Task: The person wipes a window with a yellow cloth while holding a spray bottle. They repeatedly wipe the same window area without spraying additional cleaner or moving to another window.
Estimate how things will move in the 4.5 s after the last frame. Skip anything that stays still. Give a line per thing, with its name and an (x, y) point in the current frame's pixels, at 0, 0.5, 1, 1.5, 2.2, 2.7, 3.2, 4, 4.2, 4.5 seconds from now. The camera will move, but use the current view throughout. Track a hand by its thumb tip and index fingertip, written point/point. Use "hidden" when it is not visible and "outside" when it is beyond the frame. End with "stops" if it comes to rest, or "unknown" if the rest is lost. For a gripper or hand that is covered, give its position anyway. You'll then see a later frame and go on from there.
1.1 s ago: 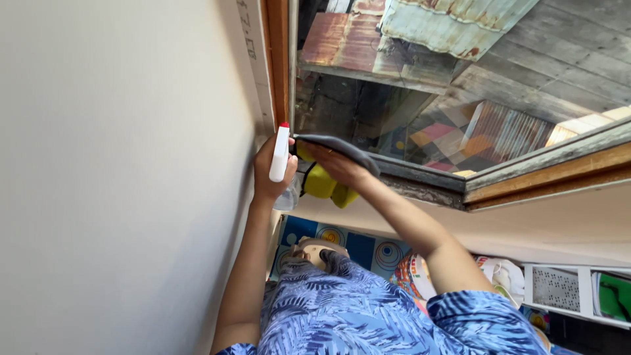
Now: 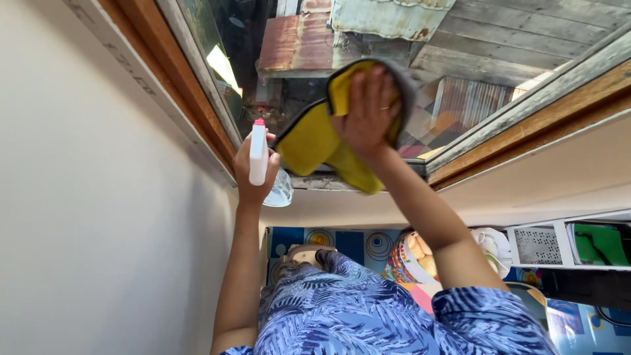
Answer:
clear spray bottle with white and red trigger head: (267, 170) (264, 177) (273, 177) (312, 175) (350, 177) (355, 180) (395, 179) (458, 150) (447, 155) (416, 172)
yellow cloth with grey backing: (345, 128) (366, 159) (336, 169) (383, 128) (431, 132) (445, 139) (437, 161) (529, 123) (525, 121) (514, 84)
left hand: (274, 153)/(268, 133) (270, 158)/(261, 136) (281, 160)/(271, 137) (322, 156)/(317, 131) (363, 160)/(360, 137) (366, 166)/(367, 144) (410, 163)/(414, 142) (486, 132)/(496, 97) (474, 132)/(478, 98) (439, 148)/(435, 113)
right hand: (332, 111)/(353, 77) (362, 141)/(364, 121) (324, 151)/(318, 133) (377, 99)/(411, 66) (440, 92)/(496, 66) (458, 118)/(515, 99) (451, 140)/(499, 128) (535, 80)/(621, 51) (531, 88)/(612, 60) (518, 26)/outside

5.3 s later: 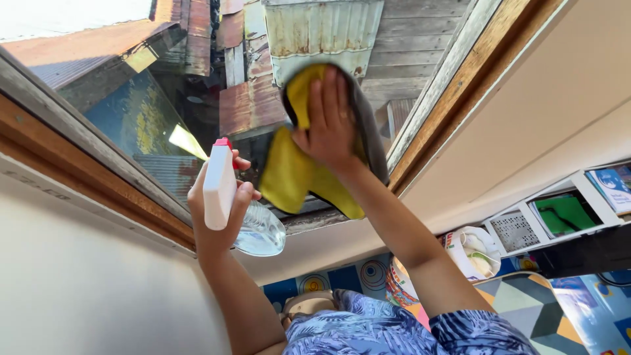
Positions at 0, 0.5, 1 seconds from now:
clear spray bottle with white and red trigger head: (239, 206) (221, 213) (187, 219)
yellow cloth with grey backing: (320, 146) (322, 120) (310, 138)
left hand: (249, 182)/(237, 152) (232, 194)/(222, 164) (206, 207)/(186, 174)
right hand: (297, 125)/(319, 78) (305, 76)/(363, 26) (295, 111)/(341, 64)

